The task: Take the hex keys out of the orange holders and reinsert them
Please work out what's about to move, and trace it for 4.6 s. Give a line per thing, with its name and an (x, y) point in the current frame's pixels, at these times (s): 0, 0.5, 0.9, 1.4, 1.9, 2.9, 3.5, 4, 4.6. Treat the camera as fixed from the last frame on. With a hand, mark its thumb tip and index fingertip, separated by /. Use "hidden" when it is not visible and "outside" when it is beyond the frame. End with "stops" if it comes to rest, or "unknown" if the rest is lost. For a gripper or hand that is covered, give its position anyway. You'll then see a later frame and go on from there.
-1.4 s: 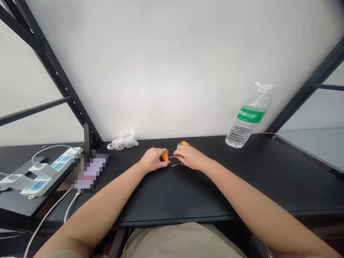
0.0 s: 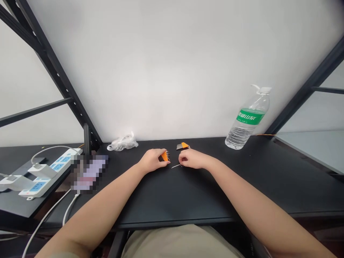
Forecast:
silver hex key: (176, 166) (174, 163) (172, 161) (171, 158) (171, 154) hidden hidden hidden hidden
small silver hex key: hidden (175, 167) (175, 167) (175, 167) (175, 167) (175, 167) (173, 163) (173, 159) (171, 158)
left hand: (169, 163)/(167, 156) (169, 163)/(166, 158) (169, 163)/(166, 158) (170, 164)/(166, 158) (169, 161)/(167, 152) stops
right hand: (184, 165)/(183, 166) (183, 163)/(181, 164) (180, 164)/(178, 165) (175, 157)/(174, 159) (173, 152)/(175, 155) (178, 165)/(178, 165) (182, 163)/(182, 163) (177, 159)/(178, 163) (175, 158)/(175, 161)

